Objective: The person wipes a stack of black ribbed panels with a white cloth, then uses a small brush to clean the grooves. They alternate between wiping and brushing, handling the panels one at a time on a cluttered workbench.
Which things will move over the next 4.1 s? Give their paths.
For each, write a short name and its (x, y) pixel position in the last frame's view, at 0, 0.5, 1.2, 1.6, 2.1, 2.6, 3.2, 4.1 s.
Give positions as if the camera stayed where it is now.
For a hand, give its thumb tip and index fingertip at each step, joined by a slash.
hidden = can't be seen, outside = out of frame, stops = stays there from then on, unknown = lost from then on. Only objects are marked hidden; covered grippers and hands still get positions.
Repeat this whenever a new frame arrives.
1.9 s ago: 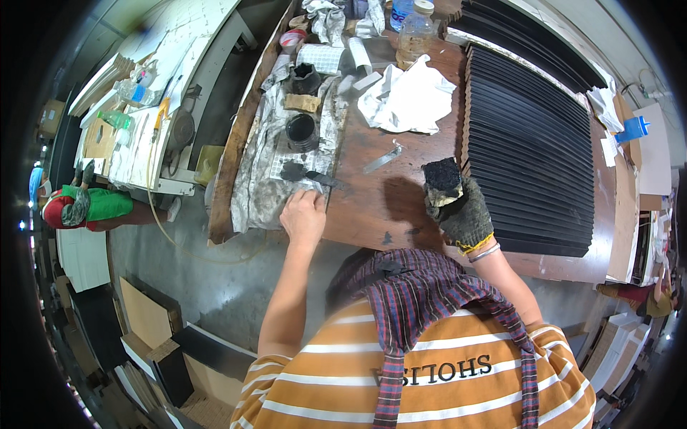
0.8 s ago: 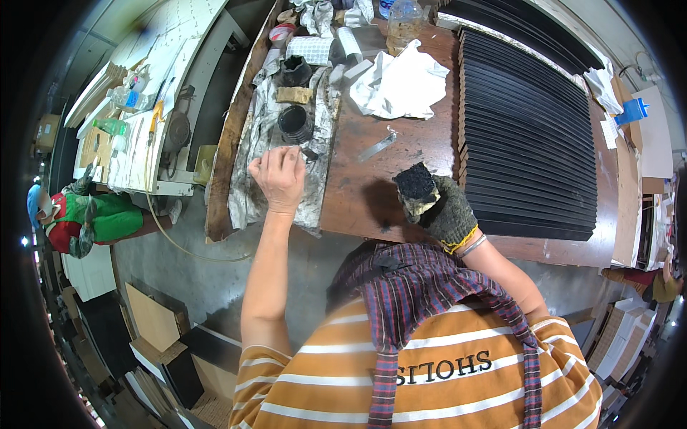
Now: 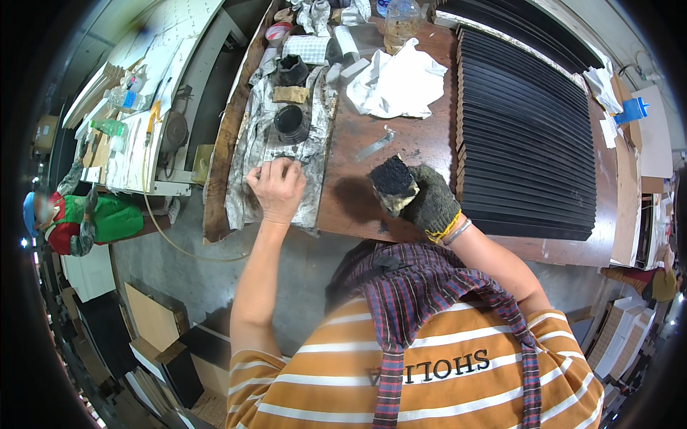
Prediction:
small wooden brush with black bristles: (394, 183) (333, 154) (350, 167) (321, 185) (319, 184) (374, 181) (379, 187) (449, 183)
left hand: (298, 169)/(298, 166) (297, 186)/(296, 177) (301, 189)/(299, 182) (280, 181)/(276, 172) (278, 177)/(274, 169) (312, 173)/(309, 169) (338, 155)/(344, 142) (396, 176)/(405, 165)
right hand: (405, 180)/(382, 178) (339, 181)/(334, 165) (347, 173)/(334, 152) (320, 178)/(300, 172) (322, 170)/(300, 170) (372, 176)/(357, 169) (383, 181)/(362, 170) (457, 191)/(444, 176)

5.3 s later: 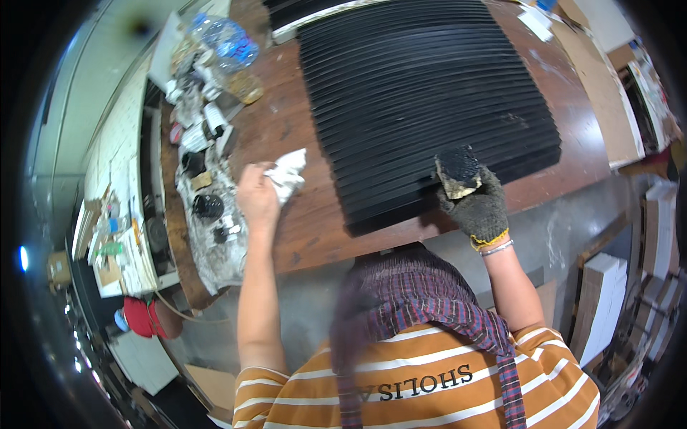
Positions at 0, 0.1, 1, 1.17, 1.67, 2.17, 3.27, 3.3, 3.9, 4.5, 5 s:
small wooden brush with black bristles: (458, 172) (454, 168) (413, 189) (401, 189) (479, 177) (368, 199) (455, 165) (476, 162) (415, 195) (373, 208) (530, 151)
white cloth: (286, 175) (295, 190) (310, 207) (319, 219) (319, 220) (319, 220) (319, 220) (319, 220) (317, 221) (315, 223) (313, 226)
left hand: (267, 174)/(270, 164) (289, 187)/(282, 182) (333, 215)/(323, 199) (360, 232)/(342, 207) (367, 226)/(346, 207) (360, 223)/(345, 206) (359, 223)/(343, 207) (359, 223)/(343, 207) (352, 224)/(335, 209) (352, 223)/(335, 210) (348, 227)/(332, 212)
right hand: (482, 168)/(457, 155) (479, 163)/(450, 150) (399, 197)/(425, 175) (391, 196)/(415, 176) (483, 184)/(483, 165) (366, 209)/(380, 185) (441, 171)/(459, 163) (465, 162)/(484, 157) (411, 215)/(423, 186) (374, 227)/(378, 197) (523, 152)/(539, 142)

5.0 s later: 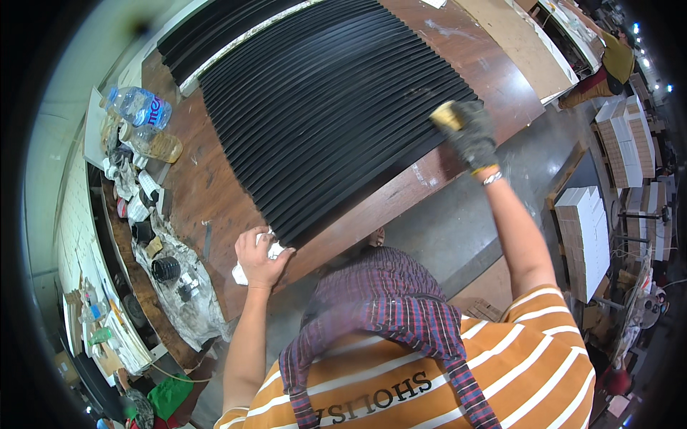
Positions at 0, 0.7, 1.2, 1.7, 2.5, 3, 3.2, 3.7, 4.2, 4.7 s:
small wooden brush with black bristles: (445, 117) (448, 80) (433, 87) (482, 138) (469, 133) (473, 111) (420, 103) (459, 77) (425, 102) (447, 101)
white cloth: (259, 260) (259, 261) (259, 261) (368, 124) (477, 78) (278, 180) (265, 287) (243, 299) (248, 256) (247, 258)
left hand: (292, 250)/(273, 241) (291, 253)/(269, 244) (290, 255)/(269, 244) (348, 138)/(344, 113) (472, 70)/(476, 67) (251, 158)/(249, 149) (226, 271)/(227, 262) (216, 296)/(214, 288) (243, 258)/(234, 255) (241, 260)/(231, 256)
right hand: (438, 121)/(452, 105) (440, 81)/(453, 77) (424, 92)/(438, 79) (482, 143)/(478, 128) (480, 135)/(461, 124) (476, 117)/(470, 102) (423, 117)/(422, 92) (454, 78)/(464, 68) (425, 110)/(433, 95) (445, 109)/(452, 94)

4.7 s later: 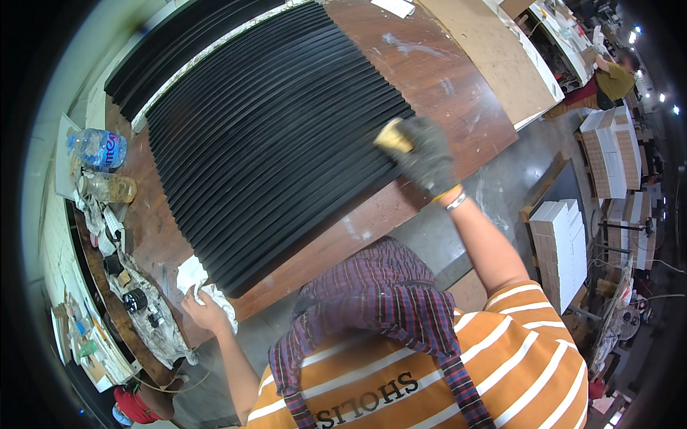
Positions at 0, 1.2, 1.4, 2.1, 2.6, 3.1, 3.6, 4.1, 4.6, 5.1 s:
small wooden brush with black bristles: (393, 138) (335, 173) (366, 143) (197, 218) (186, 233) (191, 225) (215, 194) (204, 219) (321, 118) (234, 175)
white cloth: (204, 290) (210, 281) (211, 280) (210, 277) (209, 278) (212, 276) stops
left hand: (198, 292)/(190, 287) (208, 288)/(200, 282) (213, 286)/(204, 278) (210, 283)/(201, 276) (209, 285)/(201, 278) (213, 282)/(204, 274) stops
right hand: (390, 148)/(400, 129) (340, 186)/(343, 166) (359, 149)/(370, 126) (205, 229)/(196, 208) (198, 245)/(184, 230) (199, 229)/(188, 211) (222, 201)/(209, 176) (212, 224)/(198, 206) (316, 126)/(322, 106) (249, 181)/(221, 165)

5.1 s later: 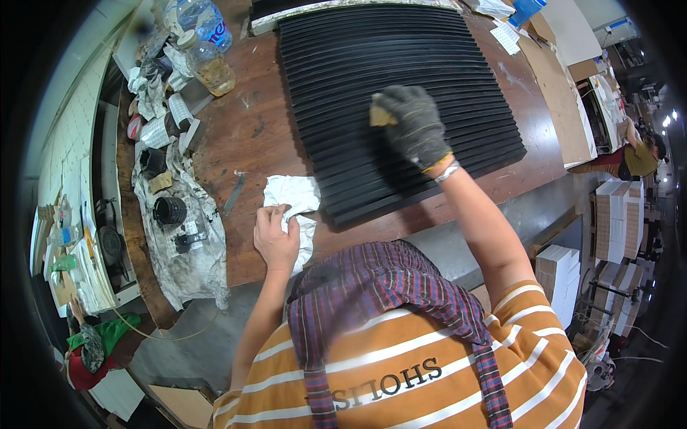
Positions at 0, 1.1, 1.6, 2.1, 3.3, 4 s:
small wooden brush with black bristles: (382, 113) (320, 172) (372, 144) (511, 115) (444, 95) (500, 75)
white cloth: (293, 209) (289, 211) (287, 210) (278, 215) (271, 224) (269, 227)
left hand: (292, 220)/(286, 207) (288, 220)/(283, 208) (285, 221)/(279, 208) (275, 224)/(272, 212) (269, 235)/(264, 223) (269, 237)/(263, 226)
right hand: (392, 124)/(376, 98) (327, 189)/(321, 163) (375, 156)/(384, 127) (505, 114)/(519, 111) (444, 104)/(449, 87) (496, 78)/(502, 73)

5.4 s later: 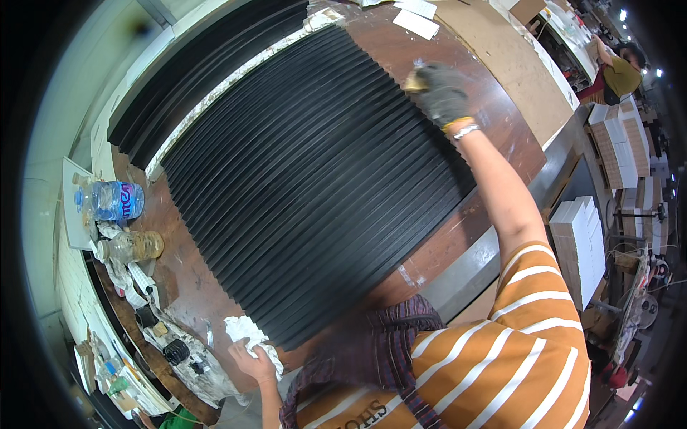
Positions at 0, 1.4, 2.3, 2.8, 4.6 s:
small wooden brush with black bristles: (415, 82) (455, 115) (274, 158) (212, 257) (248, 169)
white cloth: (251, 339) (252, 336) (258, 329) (261, 326) (246, 310)
left hand: (254, 347)/(246, 339) (253, 345)/(246, 338) (262, 339)/(252, 333) (266, 335)/(255, 330) (248, 317)/(239, 312)
right hand: (410, 88)/(411, 75) (450, 125)/(454, 106) (276, 168)/(273, 148) (223, 259)/(207, 253) (236, 191)/(235, 170)

